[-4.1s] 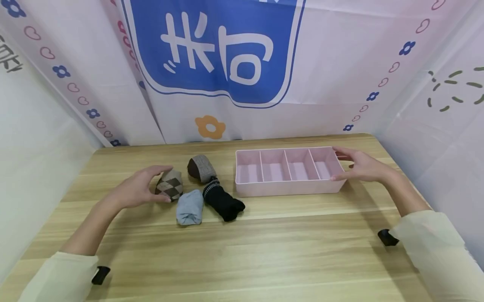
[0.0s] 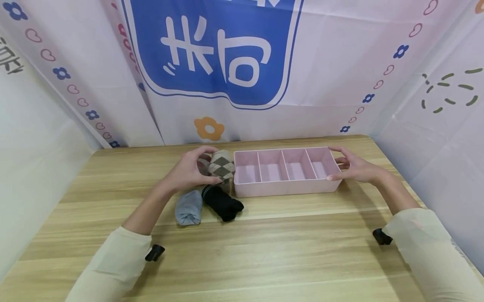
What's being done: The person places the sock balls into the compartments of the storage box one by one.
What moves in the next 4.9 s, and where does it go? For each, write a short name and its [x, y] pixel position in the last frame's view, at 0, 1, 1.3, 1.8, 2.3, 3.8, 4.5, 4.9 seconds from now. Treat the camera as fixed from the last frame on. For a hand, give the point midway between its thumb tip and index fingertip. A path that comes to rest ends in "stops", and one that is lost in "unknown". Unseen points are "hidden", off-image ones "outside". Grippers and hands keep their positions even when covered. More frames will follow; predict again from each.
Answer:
argyle sock ball: [222, 166] [242, 164] [252, 163] [268, 163] [277, 162] [303, 160] [312, 158] [317, 158]
left hand: [213, 166] [233, 163] [243, 162] [261, 160] [269, 159] [296, 158] [304, 156] [310, 154]

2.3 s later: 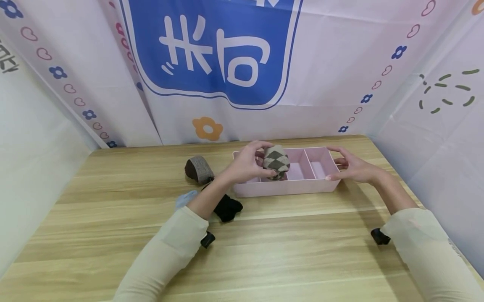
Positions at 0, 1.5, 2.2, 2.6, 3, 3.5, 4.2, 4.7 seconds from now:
argyle sock ball: [276, 162] [302, 160] [311, 158] [316, 158] [321, 158] [323, 161] [323, 165] [323, 166]
left hand: [268, 159] [295, 158] [303, 156] [308, 155] [314, 155] [316, 159] [315, 166] [316, 165]

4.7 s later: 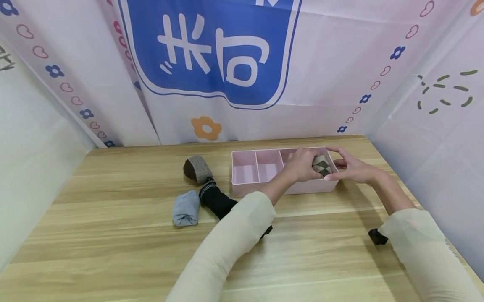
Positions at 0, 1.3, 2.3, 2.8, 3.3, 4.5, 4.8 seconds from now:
brown and gray sock ball: [197, 169] [197, 169] [197, 169] [198, 169] [198, 168] [199, 163] [203, 160]
left hand: [315, 165] [265, 167] [197, 163] [194, 166] [194, 166] [196, 159] [200, 157]

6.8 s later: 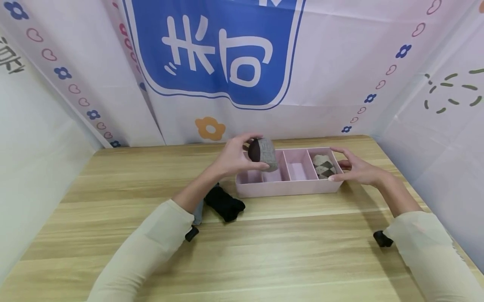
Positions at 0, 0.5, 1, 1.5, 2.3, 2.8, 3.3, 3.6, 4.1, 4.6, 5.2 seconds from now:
brown and gray sock ball: [262, 154] [276, 153] [288, 155] [297, 158] [301, 163] [301, 166] [301, 168] stops
left hand: [258, 152] [272, 151] [285, 153] [293, 155] [297, 161] [297, 166] [296, 167] [296, 167] [291, 165] [273, 166] [245, 169]

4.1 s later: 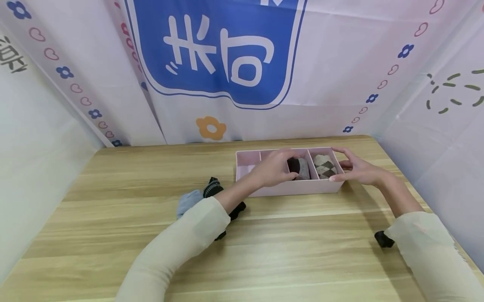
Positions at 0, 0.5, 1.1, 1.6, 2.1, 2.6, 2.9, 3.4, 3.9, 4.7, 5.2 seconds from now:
light blue sock ball: [188, 203] [188, 203] [188, 203] [188, 203] [188, 203] [188, 203] [193, 208] [194, 208] [191, 204] [195, 197] [206, 192]
left hand: [292, 165] [274, 166] [246, 169] [223, 175] [211, 185] [197, 197] [192, 204] [192, 201] [189, 196] [192, 188] [201, 182]

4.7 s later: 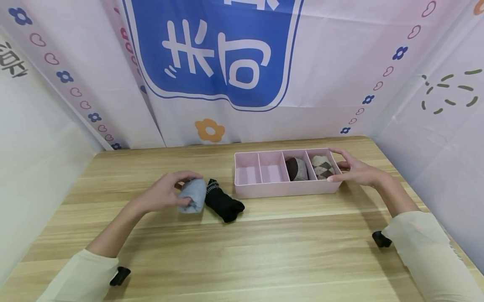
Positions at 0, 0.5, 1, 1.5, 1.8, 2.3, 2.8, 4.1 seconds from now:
light blue sock ball: [193, 195] [202, 190] [209, 185] [219, 180] [226, 176] [241, 169] [262, 165] [274, 170]
left hand: [191, 189] [200, 184] [205, 178] [216, 173] [222, 168] [236, 162] [258, 159] [272, 166]

